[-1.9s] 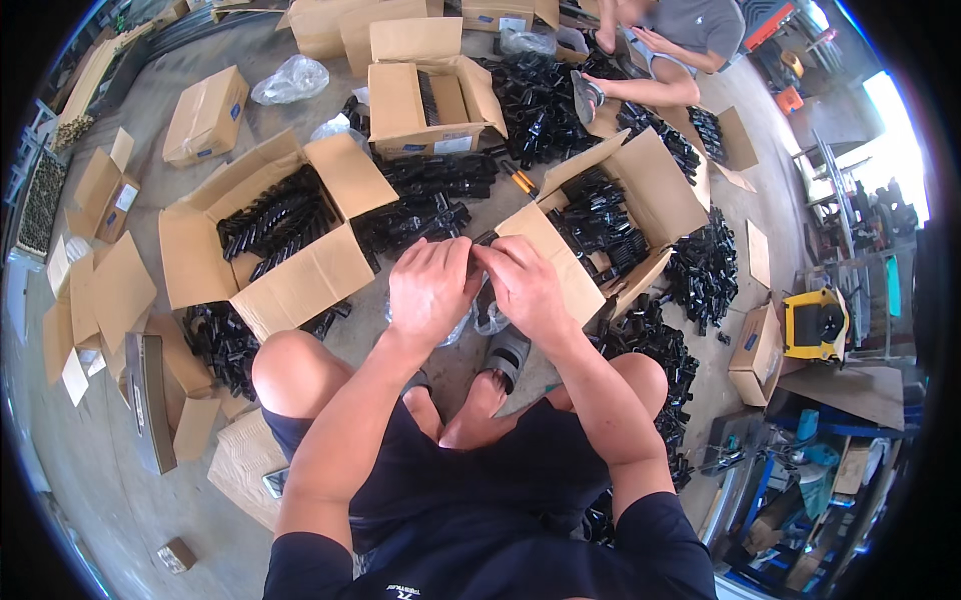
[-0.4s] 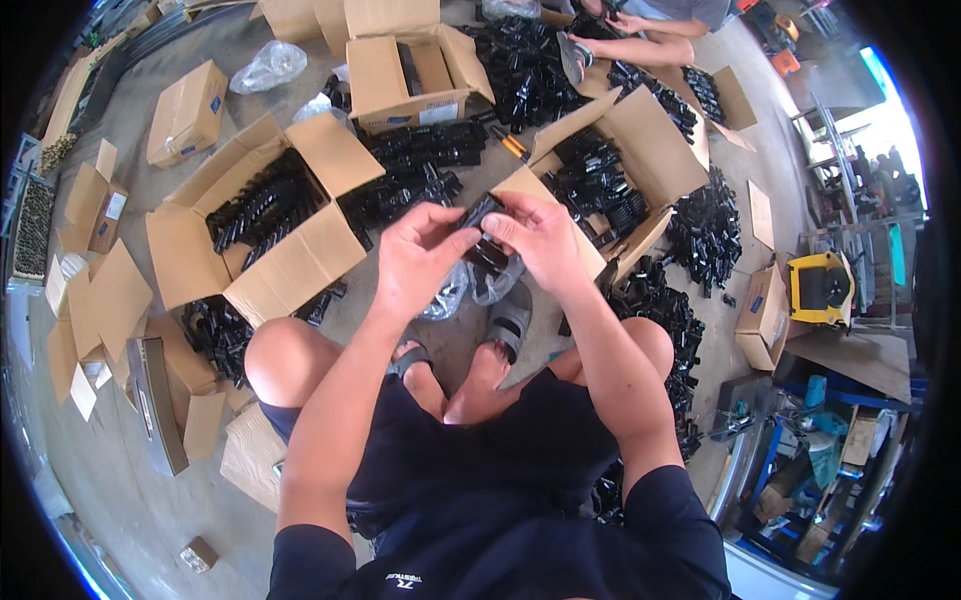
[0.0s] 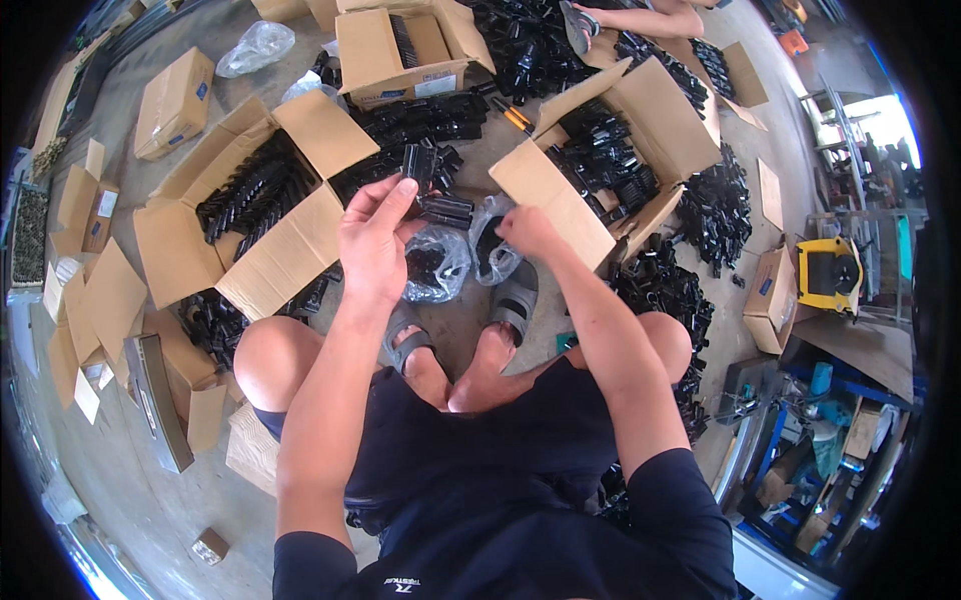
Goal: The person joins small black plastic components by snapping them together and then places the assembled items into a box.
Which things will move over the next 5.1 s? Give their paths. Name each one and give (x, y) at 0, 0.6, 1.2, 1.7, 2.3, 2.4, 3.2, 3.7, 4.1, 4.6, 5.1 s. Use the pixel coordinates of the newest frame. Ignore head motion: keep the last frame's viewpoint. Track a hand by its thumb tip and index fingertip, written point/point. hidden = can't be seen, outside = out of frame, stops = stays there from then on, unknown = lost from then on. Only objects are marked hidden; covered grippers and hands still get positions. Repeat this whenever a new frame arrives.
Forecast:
black T-shaped joint assembly: (429, 187) (427, 190) (439, 177) (502, 157) (464, 179) (468, 180) (435, 174) (437, 174) (443, 170) stops
left hand: (405, 186)/(406, 179) (392, 168)/(394, 171) (405, 165)/(405, 166) (445, 159)/(439, 165) (437, 183)/(436, 180) (441, 182)/(439, 177) (445, 190)/(437, 181) (442, 191)/(434, 180) (444, 189)/(436, 176) stops
right hand: (498, 230)/(509, 232) (483, 256)/(482, 249) (498, 193)/(498, 186) (555, 144)/(544, 135) (486, 175)/(481, 163) (490, 172)/(486, 160) (466, 188)/(464, 189) (465, 183)/(462, 189) (471, 181)/(469, 185) (468, 188)/(470, 186) (472, 189)/(473, 185)

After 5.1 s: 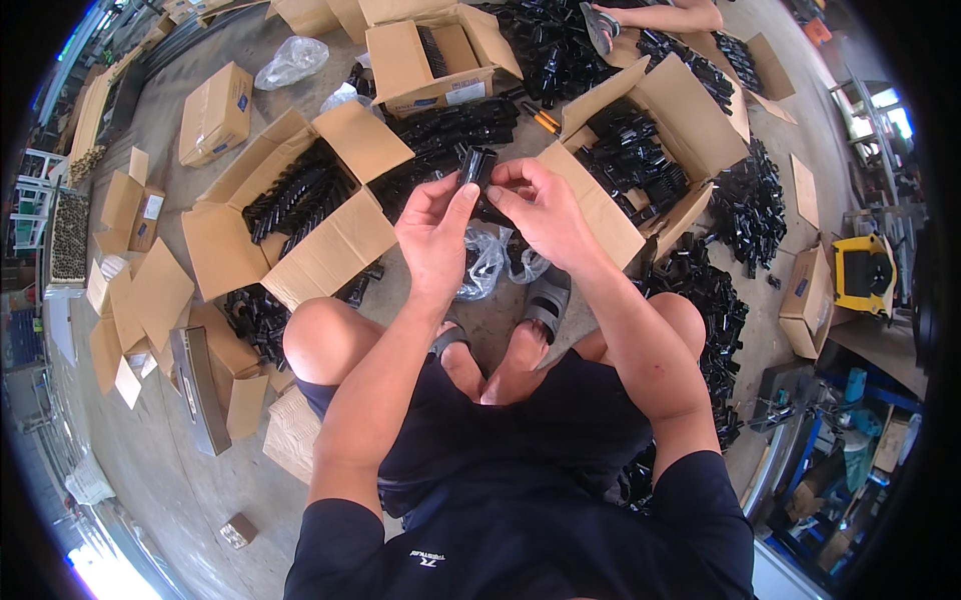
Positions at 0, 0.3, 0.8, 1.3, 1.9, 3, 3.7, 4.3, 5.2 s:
black T-shaped joint assembly: (478, 174) (478, 174) (480, 174) (435, 177) (437, 158) (473, 179) stops
black T-shaped joint piece: hidden hidden hidden hidden hidden hidden (492, 209) (532, 233) (550, 294)
left hand: (469, 190)/(463, 179) (471, 189)/(464, 178) (470, 191)/(461, 182) (448, 190)/(443, 180) (461, 182)/(460, 169) (418, 204)/(423, 205) (481, 255)/(473, 244) (430, 201)/(423, 207) (267, 216)/(273, 223)
right hand: (492, 190)/(494, 186) (491, 192)/(494, 190) (493, 189)/(498, 190) (481, 192)/(486, 189) (500, 200)/(502, 194) (498, 228)/(510, 222) (494, 223)/(502, 217) (537, 248)/(539, 248) (564, 297)/(564, 298)

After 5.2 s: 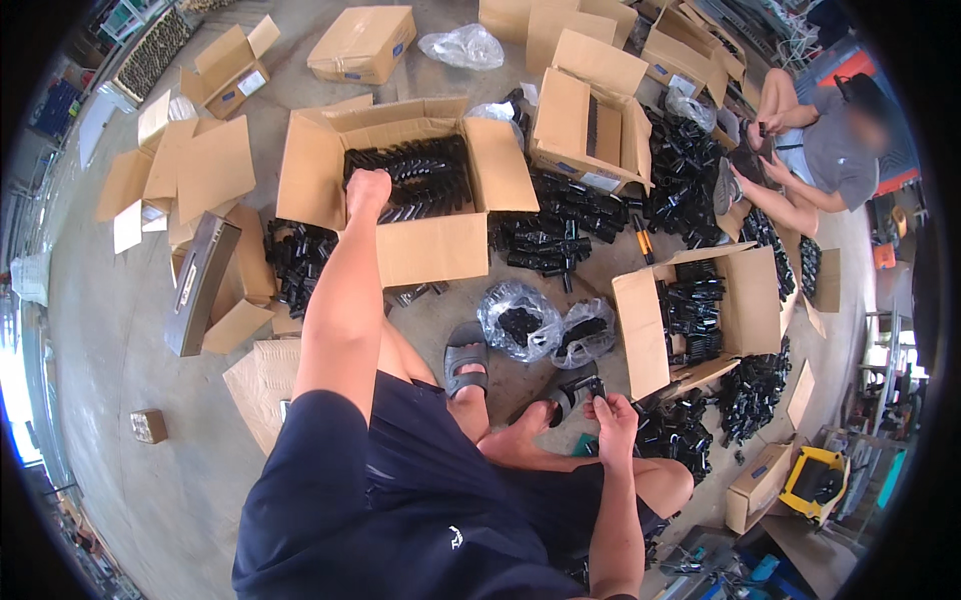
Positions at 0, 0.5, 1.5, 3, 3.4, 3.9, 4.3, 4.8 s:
black T-shaped joint piece: (587, 390) (593, 368) (567, 384) (527, 261) (548, 277) (553, 298) (566, 308) (568, 307)
black joint half shell: hidden (530, 299) (569, 375) hidden hidden hidden hidden hidden
left hand: (377, 172)/(376, 181) (538, 266)/(545, 271) (563, 386)/(568, 371) (533, 271)/(524, 259) (547, 287)/(538, 266) (551, 308)/(546, 286) (559, 321)/(556, 297) (560, 321)/(557, 297)
right hand: (598, 399)/(595, 399) (608, 377)/(609, 366) (580, 390)/(590, 362) (506, 329)/(513, 325) (519, 327)/(524, 324) (567, 346)/(566, 352) (535, 379)/(527, 374) (460, 413)/(458, 406)

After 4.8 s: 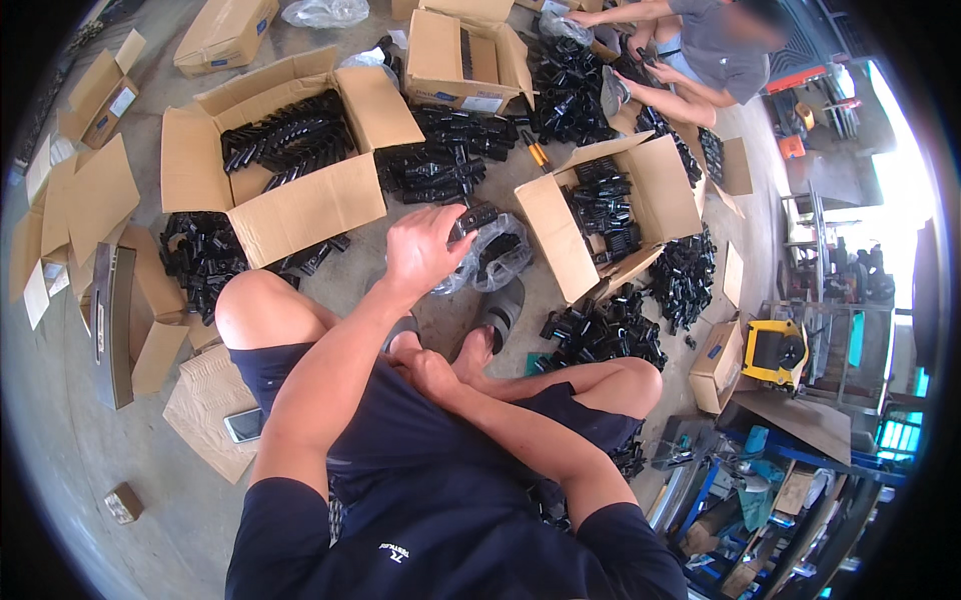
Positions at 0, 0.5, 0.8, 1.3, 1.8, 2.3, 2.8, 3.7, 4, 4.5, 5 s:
black T-shaped joint piece: (476, 219) (477, 221) (482, 228) (479, 228) (478, 230) (479, 230) (477, 228) (495, 258) (480, 248) (452, 235) (464, 240)
left hand: (471, 235)/(462, 211) (474, 236)/(466, 212) (477, 243)/(469, 217) (474, 242)/(471, 218) (474, 244)/(471, 222) (473, 244)/(471, 219) (474, 242)/(470, 218) (485, 257)/(487, 237) (469, 236)/(471, 227) (442, 222)/(443, 219) (452, 226)/(449, 223)
right hand: (399, 367)/(394, 361) (486, 285)/(481, 272) (504, 238)/(504, 226) (492, 237)/(487, 226) (491, 237)/(489, 228) (494, 237)/(490, 225) (495, 237)/(495, 212) (498, 253)/(495, 240) (509, 224)/(501, 223) (476, 267)/(476, 261) (465, 258)/(464, 255)

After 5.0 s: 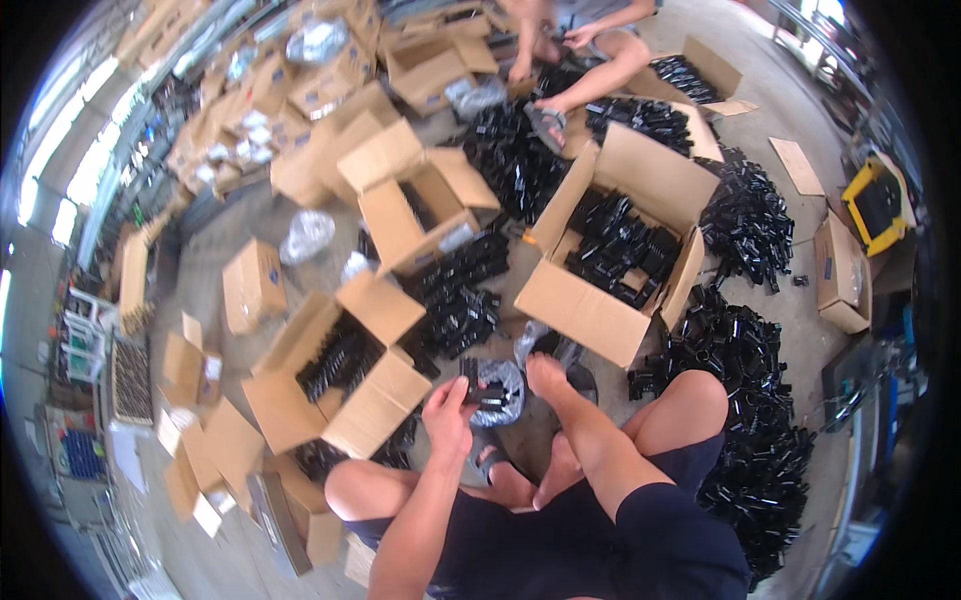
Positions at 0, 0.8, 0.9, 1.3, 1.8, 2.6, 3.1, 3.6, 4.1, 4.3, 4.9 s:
black T-shaped joint piece: (478, 385) (455, 374) (459, 374) (474, 392) (475, 387) (482, 386) stops
left hand: (458, 383)/(459, 379) (432, 372)/(436, 364) (436, 373)/(439, 364) (456, 390)/(457, 380) (463, 388)/(457, 376) (476, 391)/(466, 379) stops
right hand: (529, 368)/(529, 365) (507, 330)/(501, 321) (507, 334)/(502, 325) (487, 374)/(483, 368) (483, 383)/(481, 383) (491, 388)/(490, 394) stops

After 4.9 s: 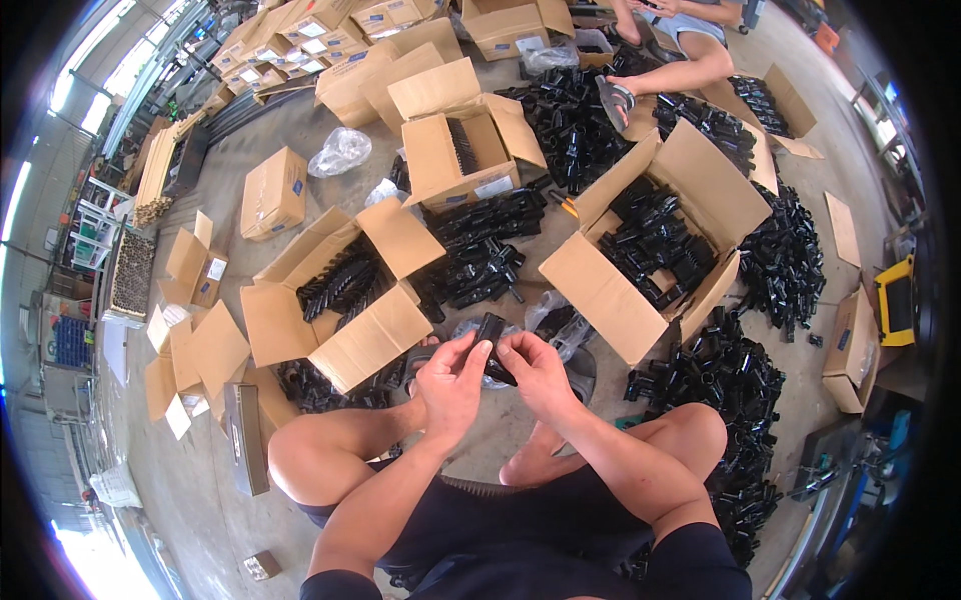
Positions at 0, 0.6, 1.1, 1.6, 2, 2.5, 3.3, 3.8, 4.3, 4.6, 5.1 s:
black T-shaped joint piece: (491, 342) (491, 341) (492, 341) (496, 340) (495, 353) (526, 341) (526, 347) (516, 340) (486, 338) (394, 282) (401, 293)
left hand: (484, 346)/(481, 333) (485, 347)/(480, 333) (486, 347)/(481, 333) (488, 344)/(484, 333) (474, 334)/(478, 342) (502, 351)/(507, 325) (514, 364)/(514, 336) (510, 361)/(508, 329) (479, 360)/(477, 328) (396, 308)/(391, 278) (398, 313)/(386, 281)
right hand: (500, 346)/(499, 353) (498, 347)/(498, 351) (500, 346)/(497, 351) (503, 346)/(501, 348) (498, 390)/(480, 355) (515, 354)/(519, 325) (516, 350)/(521, 330) (524, 349)/(518, 319) (539, 317)/(527, 301) (519, 323)/(521, 322) (478, 357)/(477, 349)

